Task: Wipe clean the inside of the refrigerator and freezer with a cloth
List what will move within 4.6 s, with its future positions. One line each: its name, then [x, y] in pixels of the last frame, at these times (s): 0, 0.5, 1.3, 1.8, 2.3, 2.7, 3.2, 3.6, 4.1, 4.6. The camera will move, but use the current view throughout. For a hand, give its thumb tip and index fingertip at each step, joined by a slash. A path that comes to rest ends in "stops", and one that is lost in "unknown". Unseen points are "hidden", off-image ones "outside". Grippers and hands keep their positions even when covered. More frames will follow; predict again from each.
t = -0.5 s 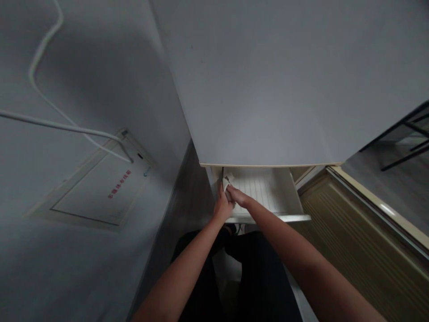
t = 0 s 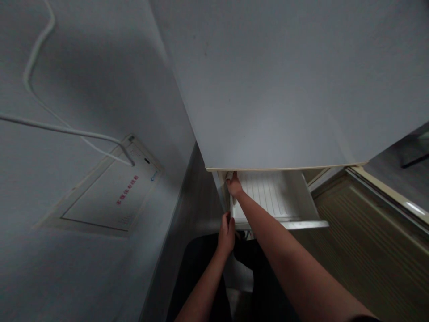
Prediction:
white cloth: [230, 178] [230, 216] [300, 213] [243, 224] [240, 230] [310, 212] [297, 195] [296, 179] [298, 187] [311, 210]
white plastic freezer drawer: [273, 199] [270, 198] [267, 198] [272, 196] [271, 196] [268, 196] stops
left hand: [232, 217]/[232, 214] [218, 219]/[225, 211] [248, 211]/[241, 201] [242, 209]/[241, 202] [238, 198]/[237, 196] [249, 209]/[239, 200] stops
right hand: [226, 180]/[229, 170] [235, 232]/[226, 215] [300, 220]/[301, 217] [243, 235]/[242, 221] [242, 238]/[237, 219] [314, 222]/[310, 214] [300, 199]/[300, 189] [305, 181]/[298, 171] [305, 193]/[301, 181] [305, 240]/[304, 222]

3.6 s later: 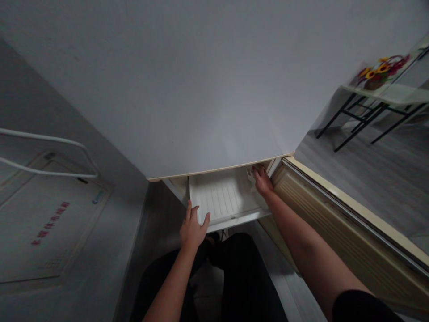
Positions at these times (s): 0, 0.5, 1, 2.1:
white cloth: [252, 175] [254, 182] [263, 202] hidden
right hand: [259, 176]/[253, 168] [260, 187]/[256, 177] [261, 230]/[258, 213] [268, 199]/[265, 191]

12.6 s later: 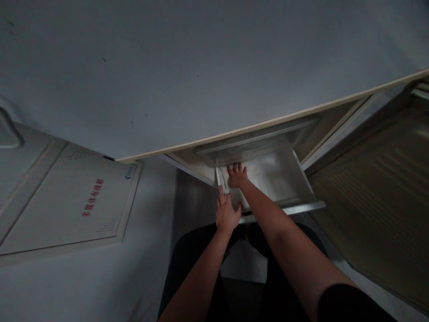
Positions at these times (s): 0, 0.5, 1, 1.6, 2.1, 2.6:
white cloth: [229, 178] [268, 168] [236, 177] [265, 169] [236, 181] [275, 171]
white plastic freezer drawer: [267, 182] [261, 185] [264, 182] [261, 184] [263, 181] [257, 185]
left hand: [242, 203]/[237, 196] [239, 203]/[233, 195] [238, 203]/[233, 194] [239, 203]/[233, 194] [237, 203]/[230, 191] [238, 202]/[229, 191]
right hand: [231, 181]/[229, 166] [262, 168]/[269, 157] [226, 181]/[225, 176] [256, 173]/[272, 156] [228, 201]/[228, 190] [272, 196]/[273, 166]

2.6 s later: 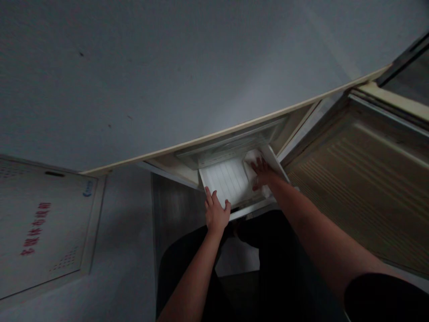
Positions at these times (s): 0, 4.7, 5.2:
white cloth: [255, 166] hidden [221, 204]
left hand: [226, 201]/[215, 192] [220, 203]/[210, 191] [216, 207]/[209, 195]

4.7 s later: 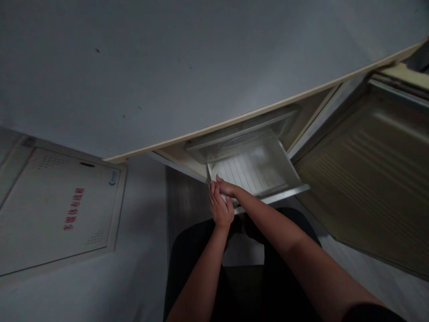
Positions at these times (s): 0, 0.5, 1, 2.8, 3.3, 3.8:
white cloth: hidden [228, 198] [249, 195] [320, 192] [296, 197] [240, 220]
left hand: [227, 197]/[218, 185] [222, 200]/[217, 189] [218, 198]/[215, 189] [234, 197]/[227, 191] stops

